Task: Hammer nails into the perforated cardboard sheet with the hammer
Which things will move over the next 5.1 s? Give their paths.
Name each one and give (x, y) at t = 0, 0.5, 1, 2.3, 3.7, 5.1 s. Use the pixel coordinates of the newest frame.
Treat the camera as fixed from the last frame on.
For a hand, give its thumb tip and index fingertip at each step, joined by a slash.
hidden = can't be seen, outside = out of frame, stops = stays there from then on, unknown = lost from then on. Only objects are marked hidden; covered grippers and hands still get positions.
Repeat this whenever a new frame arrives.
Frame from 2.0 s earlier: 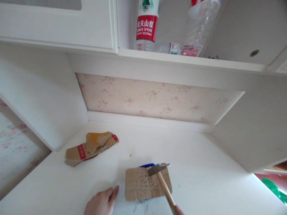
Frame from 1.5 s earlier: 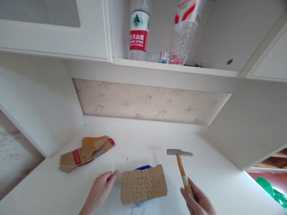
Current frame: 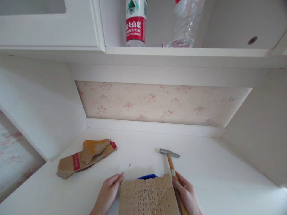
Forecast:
wooden-handled hammer: (173, 171) (171, 174) (170, 172) (167, 165) stops
perforated cardboard sheet: (148, 198) (148, 198) (148, 198) (149, 199) (156, 198) (143, 161)
left hand: (125, 173)/(118, 186) (125, 175)/(120, 190) (123, 176)/(119, 193) (125, 176)/(130, 190) unknown
right hand: (171, 178)/(168, 169) (170, 182)/(165, 175) (169, 185)/(164, 179) (174, 194)/(169, 181) (173, 187)/(171, 194) (157, 177)/(146, 164)

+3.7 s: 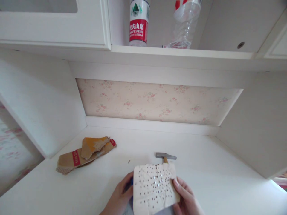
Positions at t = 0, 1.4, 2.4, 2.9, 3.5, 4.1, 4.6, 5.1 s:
perforated cardboard sheet: (155, 188) (143, 157) (144, 161) (145, 163) stops
right hand: (172, 177)/(170, 184) (156, 171)/(145, 160) (150, 163)/(146, 157) (149, 165)/(147, 155) (151, 165)/(148, 157) (151, 164)/(148, 156) (152, 166)/(146, 157) (154, 164)/(150, 157)

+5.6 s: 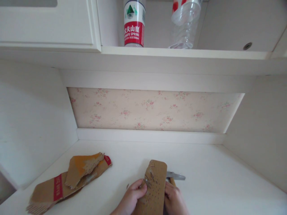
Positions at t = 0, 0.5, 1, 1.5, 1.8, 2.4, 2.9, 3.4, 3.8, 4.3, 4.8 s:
perforated cardboard sheet: (152, 189) (143, 179) (146, 183) (147, 184) (150, 190) (150, 194) (150, 191) (147, 188) (148, 190) (150, 193) (151, 193)
left hand: (148, 185)/(151, 187) (140, 175)/(142, 174) (143, 177)/(145, 175) (144, 180)/(147, 177) (149, 186)/(153, 181) (151, 189)/(155, 184) (149, 188)/(153, 177) (146, 185)/(149, 177) (146, 186)/(149, 179) stops
right hand: (159, 190)/(151, 194) (158, 186)/(155, 193) (161, 196)/(154, 196) (163, 184)/(159, 186) (157, 188)/(150, 177) (154, 188)/(149, 177) (155, 189)/(149, 177) (161, 185)/(155, 177) (161, 187)/(156, 183) (155, 200)/(146, 190) (155, 198)/(148, 196)

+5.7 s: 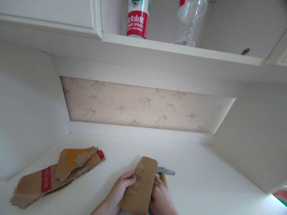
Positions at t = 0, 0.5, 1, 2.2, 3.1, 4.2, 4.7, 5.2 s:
perforated cardboard sheet: (141, 186) (141, 187) (140, 187) (138, 177) (142, 185) (142, 184) stops
left hand: (139, 179)/(143, 173) (139, 178)/(143, 173) (139, 179)/(143, 174) (135, 172)/(135, 167) (141, 179)/(145, 175) stops
right hand: (144, 190)/(138, 186) (143, 191)/(138, 188) (144, 192)/(139, 189) (155, 179)/(151, 187) (145, 185)/(140, 185) (145, 182)/(141, 181) (145, 181)/(141, 180) (146, 181)/(143, 180)

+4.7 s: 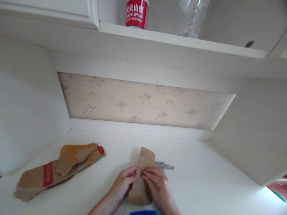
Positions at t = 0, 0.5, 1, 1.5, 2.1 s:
right hand: (145, 175)/(141, 174) (146, 175)/(143, 174) (144, 176)/(142, 170) (147, 179)/(141, 175) (148, 179)/(143, 181)

